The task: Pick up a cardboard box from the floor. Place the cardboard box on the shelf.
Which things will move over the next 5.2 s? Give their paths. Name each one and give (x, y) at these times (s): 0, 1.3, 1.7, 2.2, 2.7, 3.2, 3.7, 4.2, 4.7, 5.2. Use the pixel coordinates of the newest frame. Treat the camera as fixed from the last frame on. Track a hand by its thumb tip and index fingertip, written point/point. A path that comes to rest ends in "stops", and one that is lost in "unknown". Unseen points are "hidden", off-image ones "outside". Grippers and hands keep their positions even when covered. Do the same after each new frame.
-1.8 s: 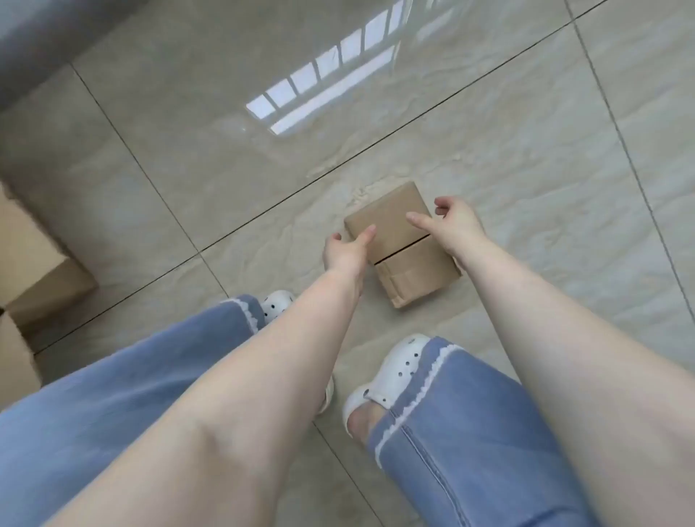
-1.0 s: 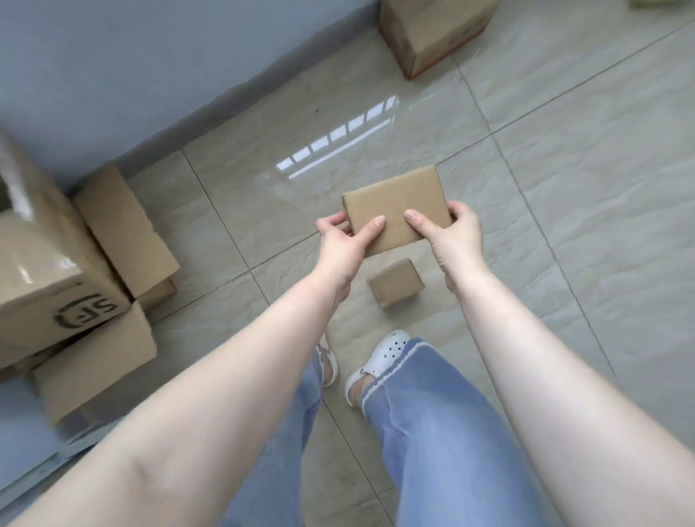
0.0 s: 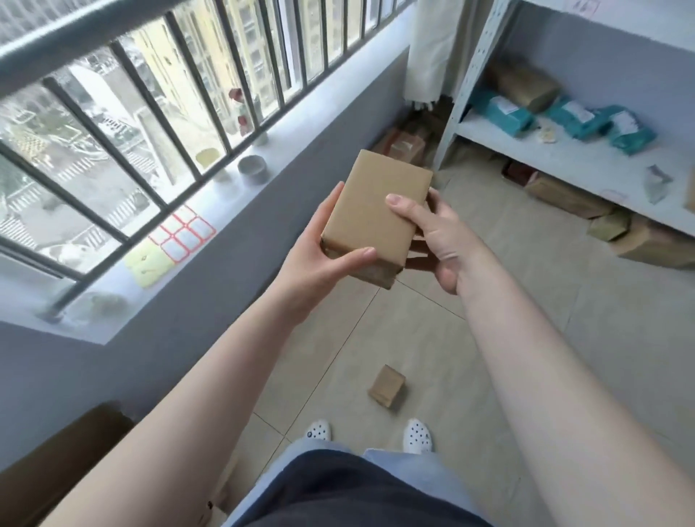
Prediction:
cardboard box with white shipping label: (377, 215) (333, 192) (334, 197) (356, 191) (355, 179) (342, 217) (337, 252) (353, 188) (357, 183) (391, 184)
left hand: (380, 256)/(345, 191) (299, 190)/(310, 185) (333, 208)/(323, 161) (341, 186)/(326, 157) (331, 181)/(289, 167) (328, 206)/(307, 190) (334, 224)/(318, 159) (335, 194)/(330, 142) (329, 194)/(332, 133) (376, 191)/(370, 143)
right hand: (387, 197)/(398, 188) (327, 201)/(341, 180) (364, 155)/(320, 201) (360, 175)/(364, 172) (357, 182)/(363, 186) (344, 227)/(444, 174) (325, 238)/(371, 198) (363, 195)/(363, 185) (364, 190)/(374, 171) (398, 191)/(397, 180)

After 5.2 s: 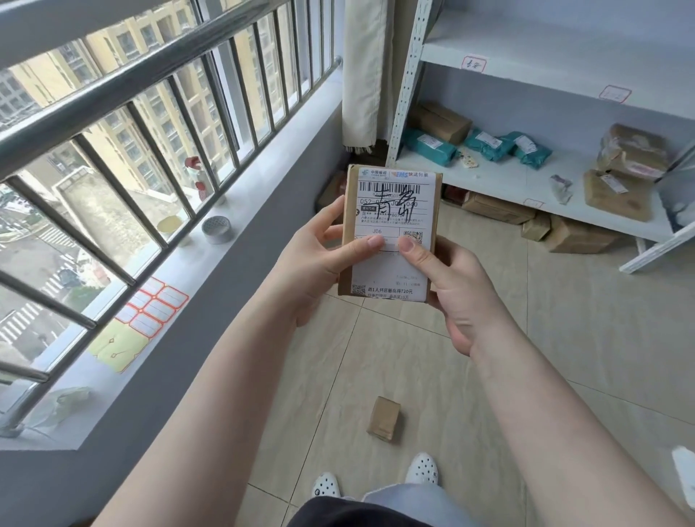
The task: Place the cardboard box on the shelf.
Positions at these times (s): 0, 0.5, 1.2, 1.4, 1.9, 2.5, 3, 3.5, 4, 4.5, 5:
cardboard box with white shipping label: (390, 233) (485, 218) (656, 198) (656, 172) (601, 82) (566, 20) outside outside outside outside outside
left hand: (384, 241)/(360, 200) (485, 228)/(462, 212) (662, 202)/(621, 193) (657, 176)/(630, 171) (600, 85)/(588, 83) (566, 21)/(554, 24) outside outside outside outside outside
right hand: (400, 238)/(394, 229) (496, 220)/(486, 219) (675, 198)/(653, 198) (674, 170)/(653, 172) (612, 77)/(599, 86) (575, 16)/(566, 22) outside outside outside outside outside

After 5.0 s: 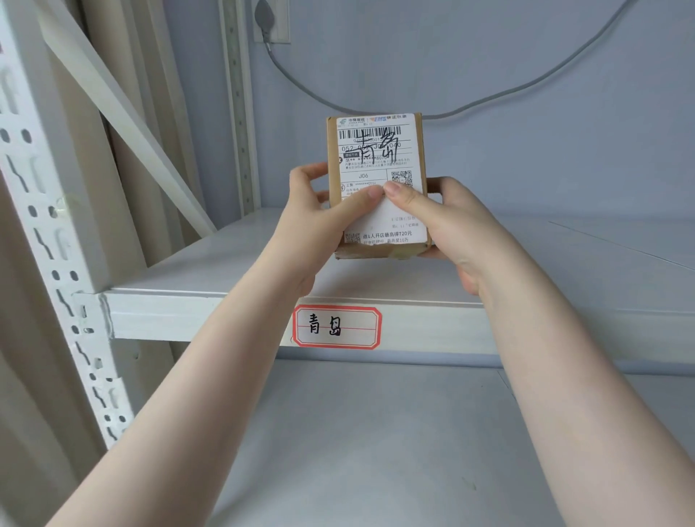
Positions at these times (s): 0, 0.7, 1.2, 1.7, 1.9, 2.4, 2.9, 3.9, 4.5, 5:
cardboard box with white shipping label: (378, 185) (367, 193) (365, 215) (370, 226) (370, 224) (364, 220) stops
left hand: (378, 186)/(331, 167) (370, 192)/(348, 180) (362, 220)/(349, 209) (365, 226)/(339, 212) (366, 221)/(340, 210) (359, 220)/(337, 219) (361, 219)/(344, 217) (361, 213)/(341, 211) (364, 208)/(332, 201) (341, 213)/(319, 207)
right hand: (383, 180)/(400, 184) (367, 199)/(369, 192) (360, 220)/(367, 220) (361, 222)/(379, 234) (364, 219)/(384, 232) (357, 217)/(381, 224) (360, 216)/(385, 228) (356, 214)/(384, 225) (362, 208)/(386, 218) (376, 218)/(401, 215)

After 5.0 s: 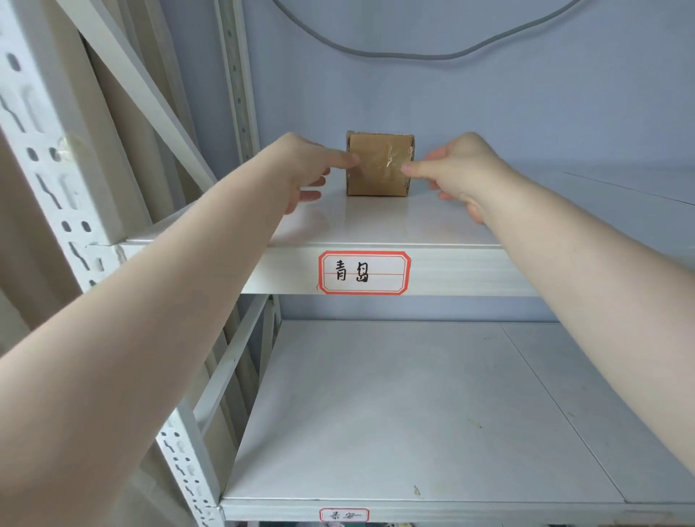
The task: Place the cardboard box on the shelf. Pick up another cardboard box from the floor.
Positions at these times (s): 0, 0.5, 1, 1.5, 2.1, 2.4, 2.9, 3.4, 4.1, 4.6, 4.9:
left hand: (359, 159)/(333, 155) (330, 295)/(323, 273) outside unknown
right hand: (396, 164)/(420, 161) (373, 302)/(378, 296) outside unknown

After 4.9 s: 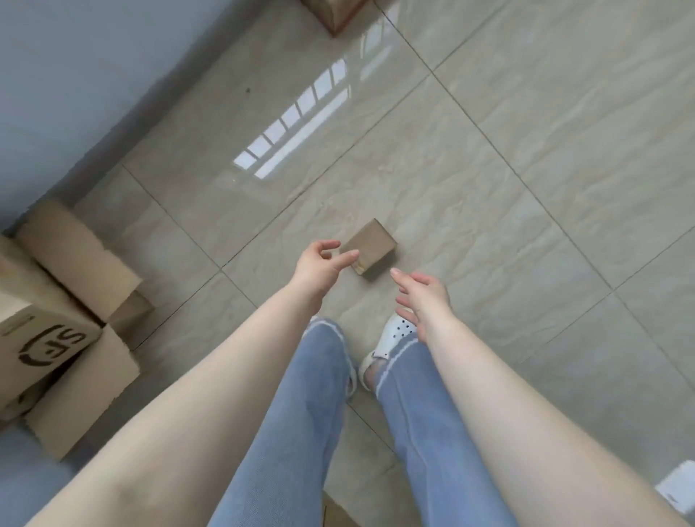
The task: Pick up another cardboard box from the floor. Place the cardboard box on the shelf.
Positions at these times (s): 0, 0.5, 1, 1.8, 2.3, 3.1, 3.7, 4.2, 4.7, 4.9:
small creased cardboard box with scribbled label: (369, 247) (369, 247) (384, 228) hidden hidden hidden hidden hidden hidden hidden
left hand: (359, 251)/(341, 242) (362, 244)/(350, 233) (378, 232)/(357, 226) unknown
right hand: (390, 269)/(409, 274) (373, 250)/(385, 262) (389, 234)/(387, 236) unknown

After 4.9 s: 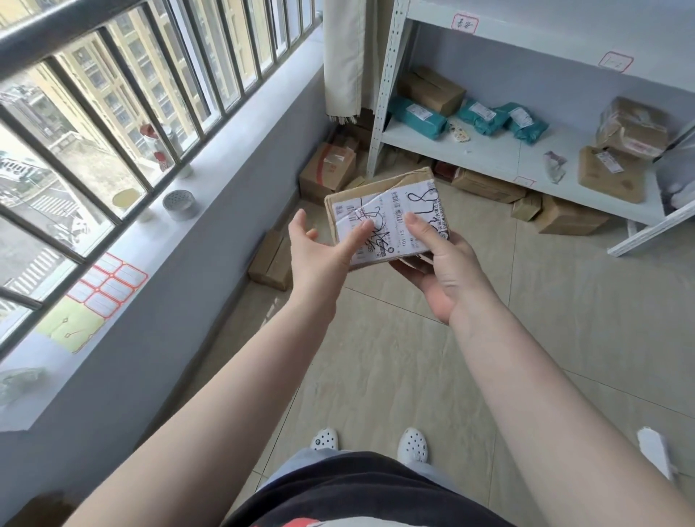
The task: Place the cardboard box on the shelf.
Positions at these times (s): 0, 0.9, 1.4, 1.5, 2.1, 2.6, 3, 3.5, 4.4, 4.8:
small creased cardboard box with scribbled label: (387, 219) (383, 216) (387, 220) (388, 216) (434, 196) (497, 144) (493, 99) (487, 30) outside outside
left hand: (376, 218)/(307, 208) (389, 231)/(338, 204) (385, 229)/(363, 187) (384, 227)/(369, 194) (428, 200)/(423, 189) (495, 146)/(487, 142) (490, 101)/(483, 101) (483, 31)/(480, 32) outside outside
right hand: (401, 220)/(404, 220) (396, 223)/(391, 227) (388, 226)/(403, 213) (389, 223)/(405, 209) (436, 199)/(442, 193) (502, 143)/(501, 145) (497, 98)/(495, 102) (489, 28)/(490, 34) outside outside

